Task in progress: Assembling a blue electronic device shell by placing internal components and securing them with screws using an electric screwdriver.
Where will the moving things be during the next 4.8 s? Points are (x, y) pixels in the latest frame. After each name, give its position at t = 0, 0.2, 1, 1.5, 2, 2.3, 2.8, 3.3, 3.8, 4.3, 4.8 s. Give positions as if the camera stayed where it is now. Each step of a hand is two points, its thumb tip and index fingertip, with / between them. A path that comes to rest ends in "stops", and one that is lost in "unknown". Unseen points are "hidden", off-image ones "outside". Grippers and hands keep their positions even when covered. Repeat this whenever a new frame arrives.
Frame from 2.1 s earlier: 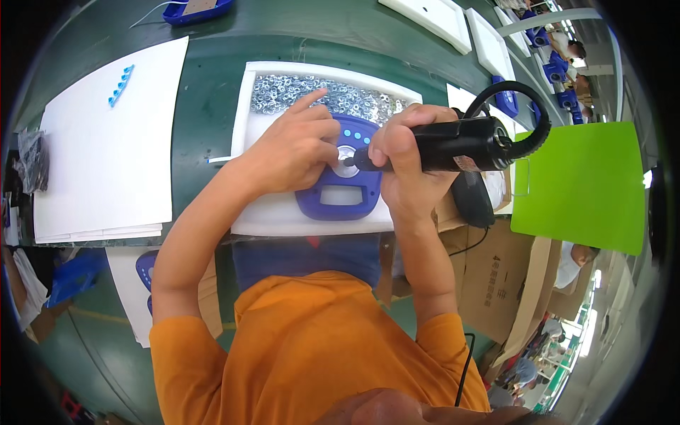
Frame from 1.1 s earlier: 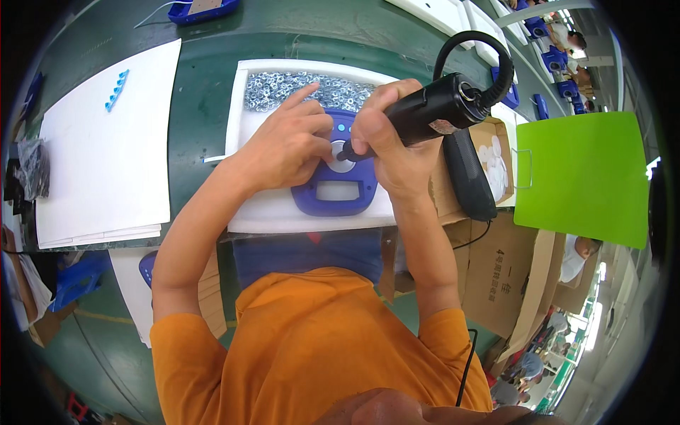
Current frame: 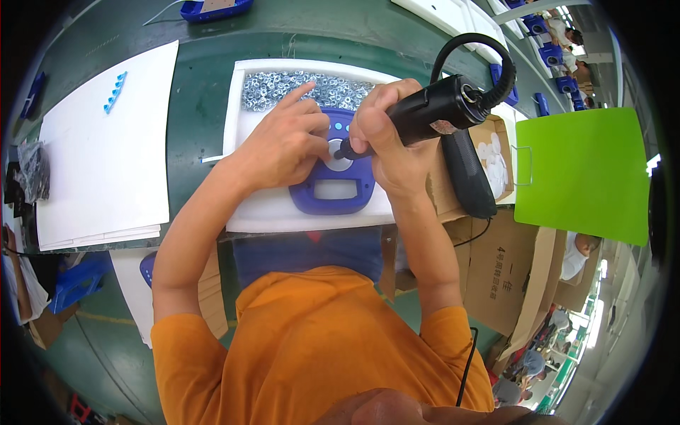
black electric screwdriver: (425, 114) (420, 114) (430, 125) (462, 131) (473, 108) (433, 115) stops
right hand: (359, 118)/(375, 105) (357, 132)/(365, 93) (444, 163)/(383, 78) (433, 140)/(428, 96) (478, 83)/(468, 89) (428, 103)/(441, 102) (348, 154)/(354, 144) (340, 162)/(345, 156) (347, 160)/(344, 153) (339, 162)/(345, 154) (341, 164)/(346, 155)

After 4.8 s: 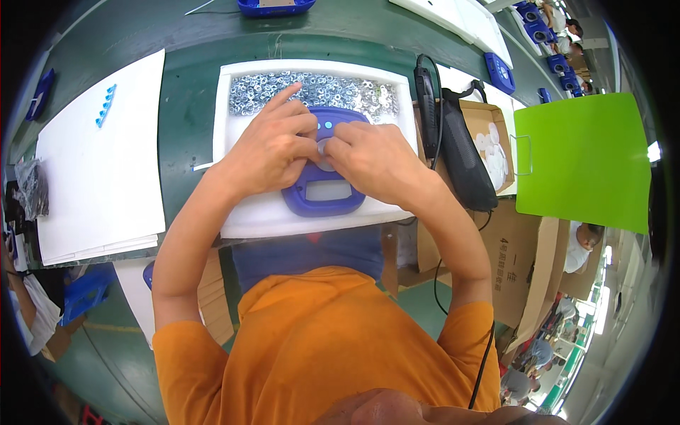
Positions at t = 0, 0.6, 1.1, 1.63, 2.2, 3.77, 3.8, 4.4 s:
right hand: (333, 162)/(338, 152) (335, 153)/(335, 152) (334, 150)/(331, 143) (331, 162)/(336, 154) (333, 161)/(341, 153) (341, 160)/(345, 154) (346, 160)/(349, 154) (415, 116)/(432, 110)

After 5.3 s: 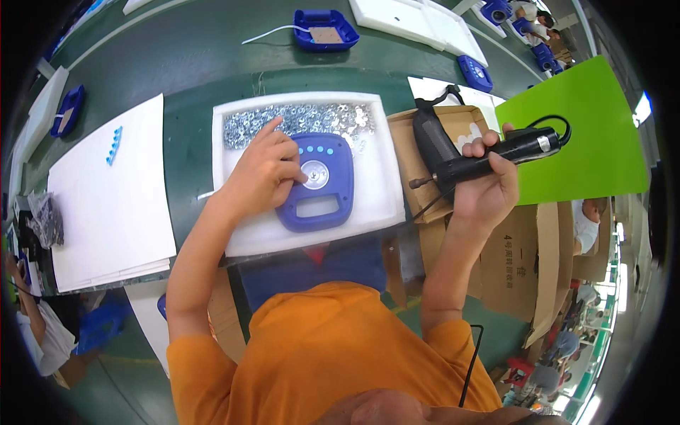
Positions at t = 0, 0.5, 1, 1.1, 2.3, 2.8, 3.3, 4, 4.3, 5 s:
black electric screwdriver: (497, 155) (389, 143) (357, 126) (355, 126) (427, 113) (404, 134) stops
blue device shell: (314, 182) (314, 182) (314, 182) (314, 182) (314, 182) (308, 181) (257, 35) (304, 12) stops
blue device shell: (324, 30) (324, 30) (324, 30) (324, 30) (324, 30) (324, 30) (366, 27) (338, 55) (298, 112) (312, 182)
left hand: (282, 176)/(301, 180) (287, 180)/(303, 181) (290, 179)/(301, 184) (290, 180)/(301, 185) (280, 183)/(295, 183) (296, 237)/(293, 221) (245, 73)/(244, 59) (283, 87)/(284, 55) (255, 129)/(244, 99) (221, 138)/(219, 121)
right hand: (501, 154)/(505, 127) (346, 137)/(382, 113) (313, 133)/(335, 115) (313, 129)/(333, 114) (408, 104)/(427, 107) (371, 76)/(380, 74) (359, 57)/(359, 57) (344, 94)/(364, 52) (330, 147)/(341, 118) (340, 163)/(353, 173)

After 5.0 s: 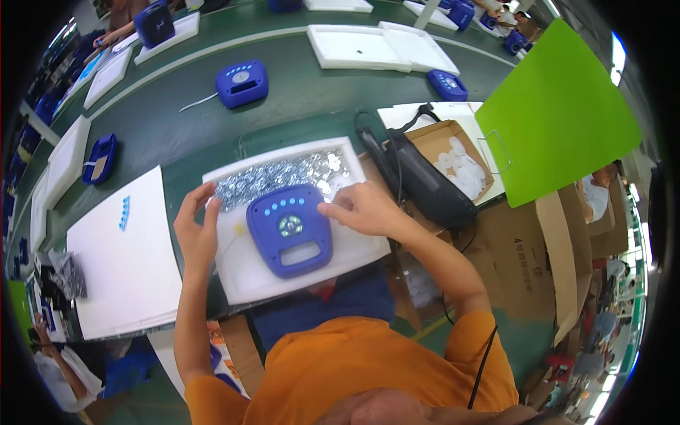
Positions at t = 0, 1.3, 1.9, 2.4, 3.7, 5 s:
blue device shell: (447, 85) (445, 81) (445, 75) (403, 49) (411, 61) (411, 61)
translucent white plastic disc: hidden hidden hidden hidden (453, 148) (295, 231)
left hand: (213, 200)/(210, 185) (186, 220)/(187, 214) (188, 222)/(191, 219) (183, 209)/(187, 205) (238, 239)/(241, 232) (240, 201)/(241, 201)
right hand: (321, 207)/(338, 213) (446, 94)/(454, 89) (451, 92)/(455, 90) (418, 74)/(428, 73) (449, 153)/(453, 140) (292, 218)/(297, 213)

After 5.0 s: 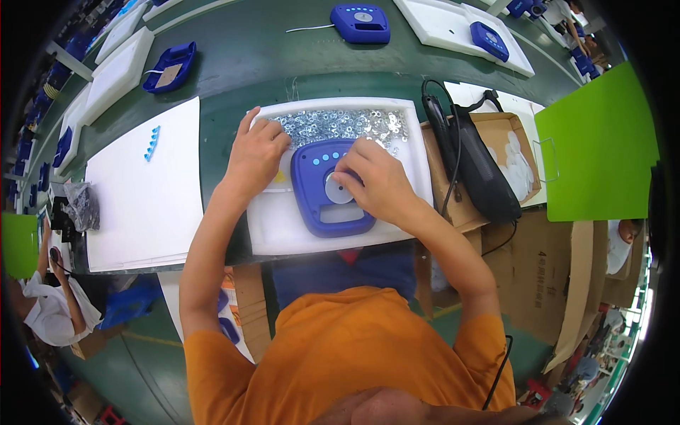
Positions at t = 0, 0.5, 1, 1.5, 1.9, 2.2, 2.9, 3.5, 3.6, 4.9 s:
left hand: (282, 146)/(282, 146) (287, 130)/(287, 129) (297, 131)/(297, 128) (284, 123)/(282, 123) (292, 130)/(291, 128) (306, 128)/(304, 126) (317, 154)/(316, 147) (329, 179)/(329, 172) (332, 183)/(332, 176) (304, 189)/(322, 185)
right hand: (338, 174)/(344, 169) (331, 169)/(341, 166) (381, 133)/(384, 128) (403, 140)/(407, 139) (399, 139)/(407, 140) (400, 139)/(407, 139) (351, 193)/(347, 187) (361, 184)/(363, 178) (369, 182)/(372, 176) (334, 236)/(346, 204)

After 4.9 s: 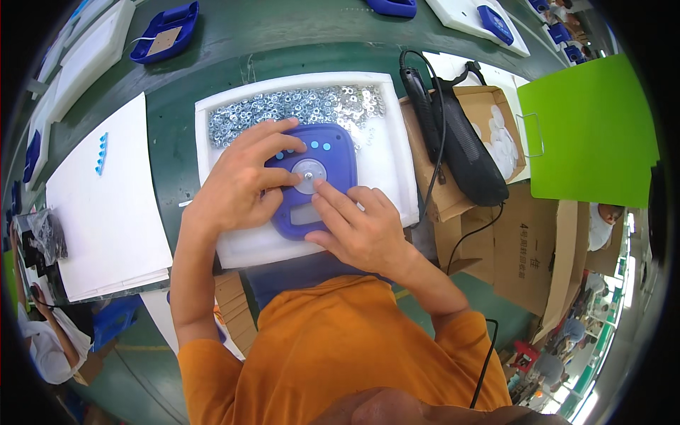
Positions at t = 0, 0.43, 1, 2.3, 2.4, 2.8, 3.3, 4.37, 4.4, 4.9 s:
black electric screwdriver: (421, 106) (421, 106) (421, 106) (421, 106) (421, 106) (421, 106) (425, 94) (343, 159) (346, 156) (334, 138)
left hand: (271, 187)/(292, 180) (267, 189)/(291, 180) (265, 189)/(292, 181) (266, 190)/(293, 182) (266, 190)/(293, 182) (271, 188)/(291, 181) (271, 180)/(294, 176) (284, 171)/(301, 174) stops
right hand: (310, 237)/(321, 200) (308, 239)/(318, 200) (310, 239)/(316, 201) (312, 236)/(317, 200) (312, 235)/(316, 199) (315, 227)/(316, 195) (418, 109)/(437, 101) (290, 156)/(323, 126) (288, 155)/(319, 126) (281, 147)/(306, 124)

